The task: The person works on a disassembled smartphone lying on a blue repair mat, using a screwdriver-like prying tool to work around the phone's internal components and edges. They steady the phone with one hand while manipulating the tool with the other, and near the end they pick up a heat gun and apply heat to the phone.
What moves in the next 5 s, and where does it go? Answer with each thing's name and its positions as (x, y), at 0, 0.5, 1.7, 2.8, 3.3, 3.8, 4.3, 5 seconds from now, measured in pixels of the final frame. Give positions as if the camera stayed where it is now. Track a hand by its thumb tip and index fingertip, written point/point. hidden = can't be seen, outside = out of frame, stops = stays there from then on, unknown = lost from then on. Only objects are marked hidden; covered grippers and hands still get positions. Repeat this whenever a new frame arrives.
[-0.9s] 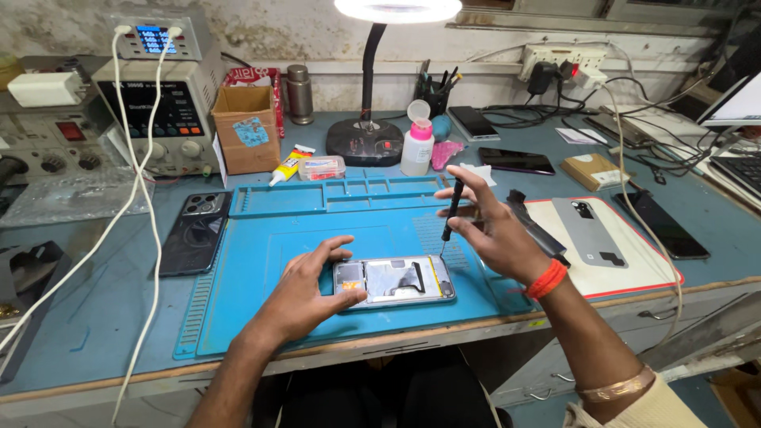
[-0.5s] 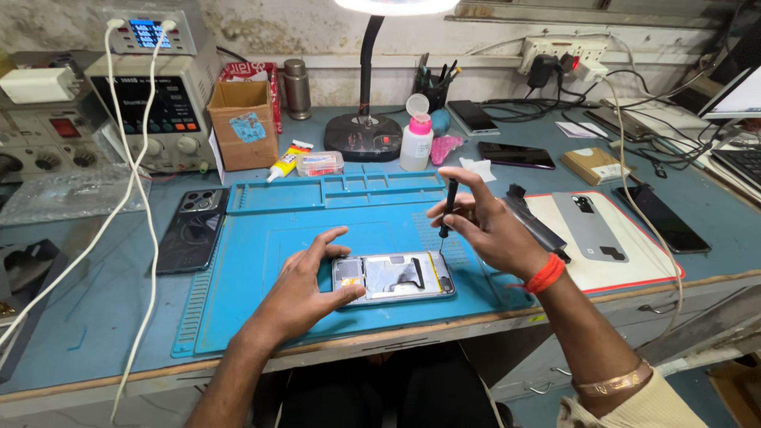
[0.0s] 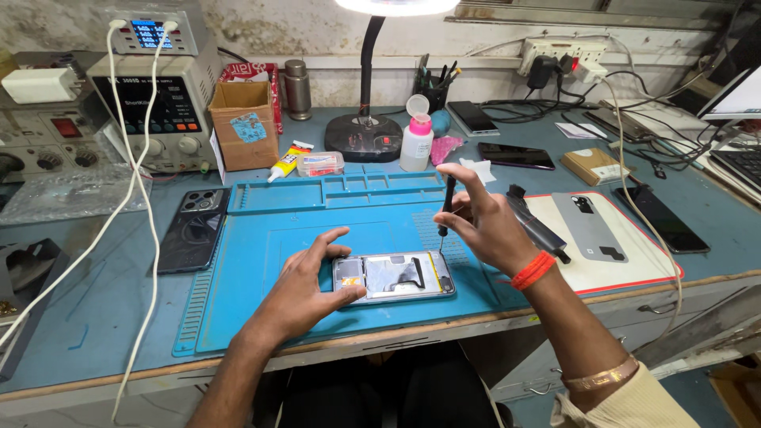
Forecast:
black precision screwdriver: (447, 208) (449, 207) (450, 208) (455, 210) (452, 209) (468, 207) (457, 206) (477, 211)
left hand: (363, 292)/(345, 229) (364, 297)/(345, 230) (366, 297)/(349, 228) (366, 300)/(349, 231) (367, 298)/(350, 229) (373, 317)/(362, 236) (372, 311)/(361, 239) (369, 307)/(359, 239)
right hand: (436, 219)/(444, 166) (445, 215)/(446, 166) (442, 216)/(443, 167) (443, 223)/(452, 170) (441, 223)/(446, 168) (455, 216)/(479, 167) (449, 216)/(450, 197) (468, 216)/(482, 202)

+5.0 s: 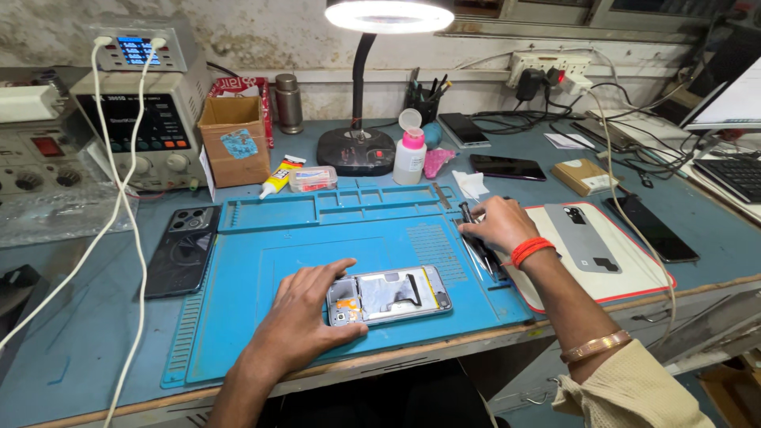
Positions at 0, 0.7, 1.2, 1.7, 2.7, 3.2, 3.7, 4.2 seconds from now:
dark cylindrical power tool with thin metal tip: (535, 244) (522, 235) (519, 248) (519, 271) (513, 341) (476, 325) (417, 298) (405, 301)
left hand: (364, 332)/(351, 260) (365, 333)/(352, 255) (364, 335)/(352, 256) (363, 337)/(350, 257) (354, 342)/(347, 259) (341, 346)/(327, 252) (340, 343)/(319, 251) (339, 342)/(320, 250)
right hand: (462, 230)/(475, 215) (501, 227)/(515, 209) (529, 215)/(495, 231) (527, 240)/(494, 242) (480, 327)/(471, 313) (457, 334)/(450, 299) (410, 310)/(417, 280) (400, 310)/(403, 277)

